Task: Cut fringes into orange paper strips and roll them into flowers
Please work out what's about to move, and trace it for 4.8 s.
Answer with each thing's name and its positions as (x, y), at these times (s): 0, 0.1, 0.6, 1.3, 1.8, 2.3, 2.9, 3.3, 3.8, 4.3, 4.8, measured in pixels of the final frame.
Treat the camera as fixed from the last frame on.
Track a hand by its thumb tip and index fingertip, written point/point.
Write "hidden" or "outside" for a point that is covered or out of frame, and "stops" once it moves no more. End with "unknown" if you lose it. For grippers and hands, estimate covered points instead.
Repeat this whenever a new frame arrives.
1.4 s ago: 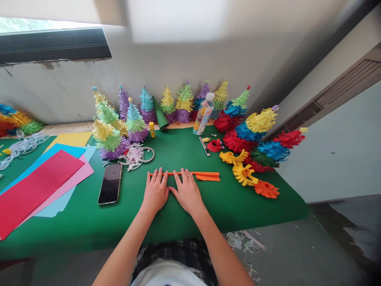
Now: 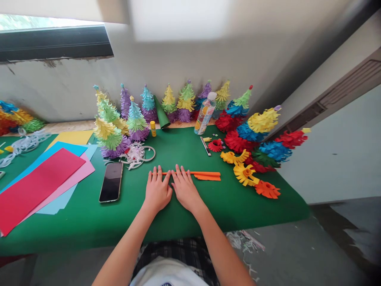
rolled orange paper strip: (185, 173) (185, 173) (185, 174) (184, 175) (185, 178) (185, 180) (186, 183) (187, 186) (187, 188) stops
left hand: (169, 185)/(170, 171) (170, 184)/(170, 170) (169, 185)/(170, 170) (170, 187)/(170, 173) (169, 191)/(170, 176) (169, 190)/(168, 177) (169, 193)/(170, 184) (167, 193)/(170, 182) (168, 196)/(171, 186) (168, 198)/(171, 187) (166, 195)/(171, 188)
right hand: (172, 182)/(170, 171) (171, 182)/(171, 170) (173, 181)/(173, 172) (173, 185)/(174, 174) (175, 187)/(174, 177) (173, 188)/(176, 177) (175, 191)/(176, 183) (176, 192)/(176, 182) (177, 195)/(176, 186) (180, 199)/(176, 190) (183, 190)/(178, 189)

